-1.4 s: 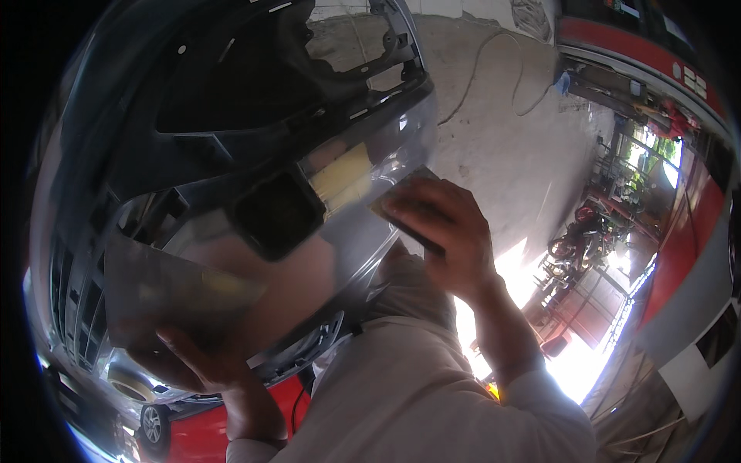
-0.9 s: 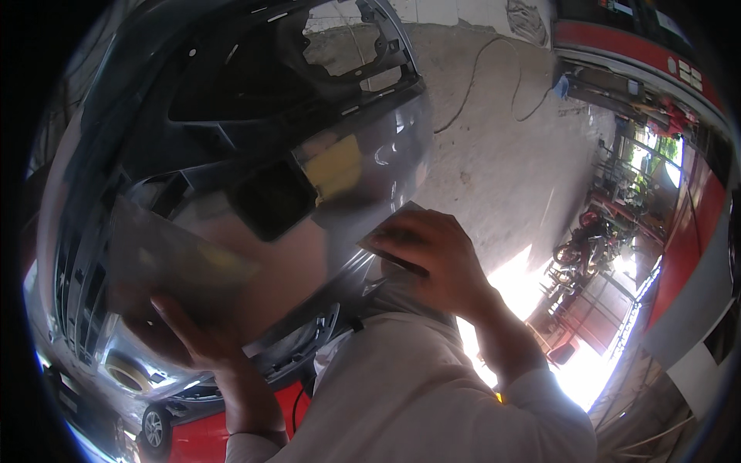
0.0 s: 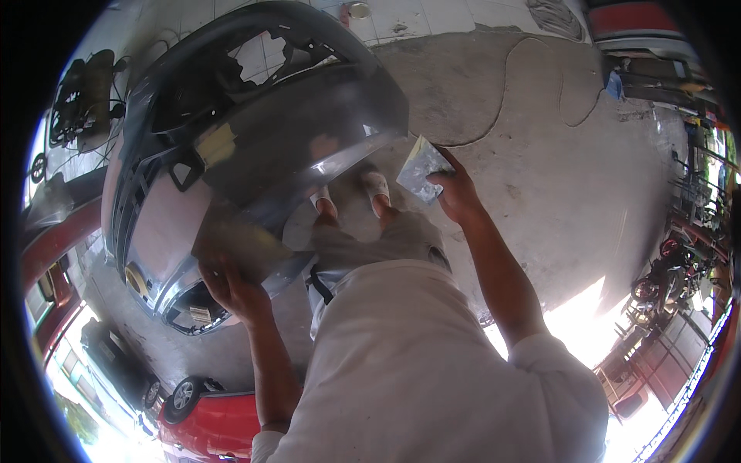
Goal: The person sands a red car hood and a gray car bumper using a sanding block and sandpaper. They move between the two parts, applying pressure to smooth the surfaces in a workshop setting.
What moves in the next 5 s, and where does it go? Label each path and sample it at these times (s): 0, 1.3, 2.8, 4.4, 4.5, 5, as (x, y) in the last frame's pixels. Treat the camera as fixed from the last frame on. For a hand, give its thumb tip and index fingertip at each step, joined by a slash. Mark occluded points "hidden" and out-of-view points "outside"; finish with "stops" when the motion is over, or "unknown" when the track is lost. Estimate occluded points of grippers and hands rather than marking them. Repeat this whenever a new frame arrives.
large metal putty mixing plate: (240, 241) (234, 171) (256, 148) stops
small metal putty spreader: (424, 169) (358, 179) (337, 154) (356, 173) (359, 171) (337, 150)
left hand: (223, 258)/(206, 247) (220, 180)/(209, 167) (248, 150)/(237, 131) (248, 153)/(239, 138) (249, 154)/(238, 137) (249, 149)/(240, 132)
right hand: (427, 179)/(426, 148) (354, 191)/(337, 170) (351, 170)/(321, 154) (359, 183)/(338, 170) (361, 184)/(340, 171) (346, 167)/(322, 151)

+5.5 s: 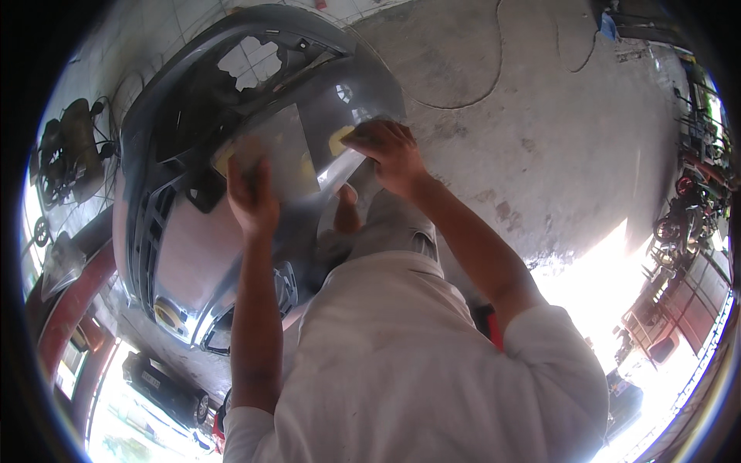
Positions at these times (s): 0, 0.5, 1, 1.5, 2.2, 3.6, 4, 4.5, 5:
large metal putty mixing plate: (272, 155) (271, 155) (270, 155) (320, 169) (308, 230) (279, 185) stops
small metal putty spreader: (365, 138) (355, 158) (375, 121) (424, 175) (383, 242) (358, 179) (362, 189) (345, 180) (357, 186)
left hand: (264, 162)/(247, 147) (260, 160)/(246, 145) (261, 161)/(244, 142) (305, 176)/(287, 159) (292, 242)/(269, 220) (272, 185)/(253, 161) stops
right hand: (375, 154)/(346, 146) (363, 173)/(335, 166) (387, 138)/(357, 119) (427, 182)/(411, 156) (400, 248)/(369, 245) (367, 198)/(340, 190) (367, 211)/(341, 205) (353, 204)/(326, 198) (367, 207)/(342, 198)

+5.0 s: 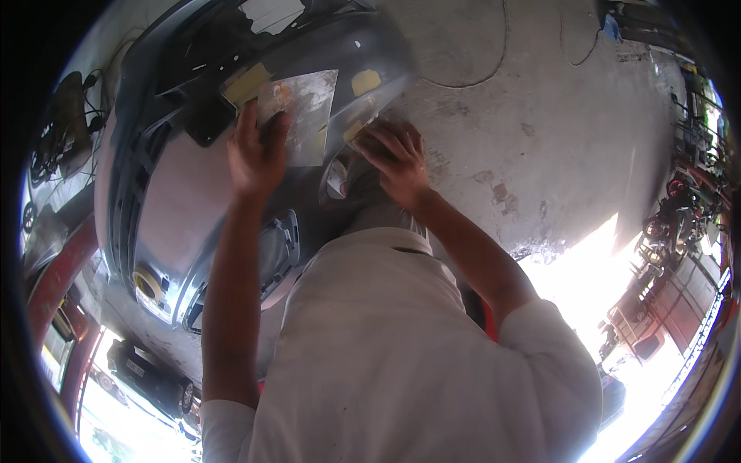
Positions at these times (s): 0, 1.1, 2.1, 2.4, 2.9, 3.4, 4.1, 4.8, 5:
large metal putty mixing plate: (298, 117) (295, 116) (292, 115) (384, 171) (414, 199) (445, 243) (402, 327) (476, 365) (475, 363)
small metal putty spreader: (374, 134) (380, 121) (423, 160) (443, 251) (498, 213) (495, 214) (474, 241) (446, 306) (444, 306)
left hand: (285, 117)/(268, 93) (286, 116)/(270, 96) (282, 114)/(262, 92) (361, 167)/(342, 133) (405, 204)/(390, 183) (421, 257)/(418, 243) (389, 337)/(386, 330) (466, 366)/(479, 368) (469, 363)/(477, 366)
right hand: (382, 159)/(357, 145) (384, 145)/(359, 132) (429, 175)/(412, 148) (433, 249)/(448, 257) (494, 222)/(488, 208) (505, 222)/(497, 212) (478, 246)/(481, 217) (450, 303)/(423, 306) (451, 311)/(432, 305)

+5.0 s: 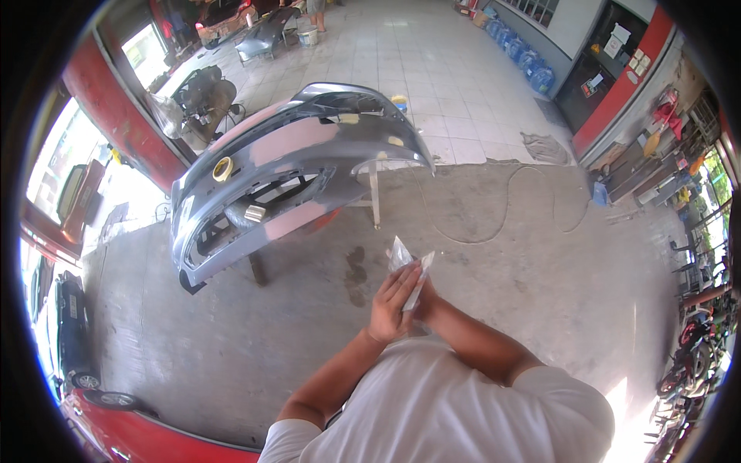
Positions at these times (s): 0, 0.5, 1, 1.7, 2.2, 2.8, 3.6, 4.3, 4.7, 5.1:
large metal putty mixing plate: (418, 281) (423, 243) (477, 245) (416, 175) (465, 219) (463, 200) (464, 204) (441, 236) (448, 236) (412, 228)
small metal putty spreader: (399, 257) (495, 260) (513, 240) (511, 226) (504, 228) (503, 209) (494, 214) (478, 219) (472, 217) (462, 212)
left hand: (413, 301)/(418, 269) (406, 226)/(412, 228) (480, 243)/(474, 239) (420, 176)/(409, 174) (471, 232)/(463, 215) (470, 222)/(469, 210) (472, 227)/(471, 218) (450, 251)/(449, 240) (454, 247)/(443, 234) (418, 231)/(410, 228)
right hand: (405, 262)/(390, 256) (495, 252)/(483, 248) (509, 254)/(503, 242) (510, 229)/(506, 226) (503, 220)/(503, 217) (500, 210)/(506, 201) (488, 223)/(494, 213) (470, 228)/(479, 221) (464, 224)/(467, 211) (468, 214)/(470, 203)

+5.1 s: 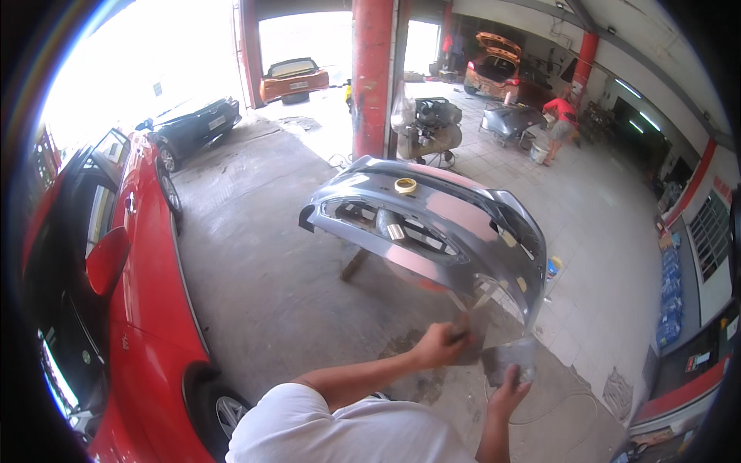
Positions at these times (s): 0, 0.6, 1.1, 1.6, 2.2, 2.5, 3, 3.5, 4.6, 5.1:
large metal putty mixing plate: (470, 336) (449, 347) (492, 369) (513, 393) (512, 362) (528, 385) (531, 384) (532, 388) (526, 370) (520, 424)
small metal putty spreader: (509, 362) (468, 390) (491, 385) (511, 360) (522, 355) (533, 363) (537, 370) (539, 377) (516, 393) (526, 389)
left hand: (471, 340)/(469, 336) (455, 332)/(447, 345) (488, 376)/(498, 357) (486, 401)/(513, 389) (510, 372)/(517, 359) (513, 395)/(523, 378) (521, 390)/(528, 381) (521, 398)/(527, 385) (513, 380)/(523, 365) (496, 424)/(525, 412)
right hand: (511, 366)/(520, 363) (472, 399)/(467, 386) (499, 373)/(498, 362) (526, 354)/(513, 340) (509, 366)/(520, 352) (550, 365)/(539, 346) (541, 391)/(543, 366) (542, 394)/(544, 371) (523, 392)/(532, 377) (543, 386)/(529, 365)

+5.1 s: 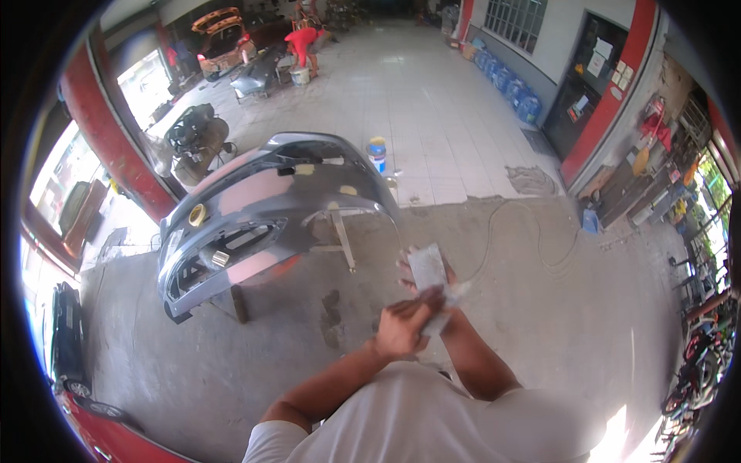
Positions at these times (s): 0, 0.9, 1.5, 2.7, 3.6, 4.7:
large metal putty mixing plate: (446, 307) (422, 257) (424, 323) (166, 336) (280, 363) (316, 378)
small metal putty spreader: (427, 269) (435, 308) (482, 305) (277, 156) (250, 154) (208, 178)
left hand: (427, 326)/(438, 296) (418, 258)/(412, 258) (417, 310)/(418, 321) (167, 330)/(178, 337) (279, 357)/(290, 372) (313, 368)/(330, 383)
right hand: (439, 253)/(409, 249) (437, 297)/(434, 296) (479, 304)/(481, 304) (275, 166)/(282, 166) (252, 161)/(264, 156) (210, 184)/(217, 178)

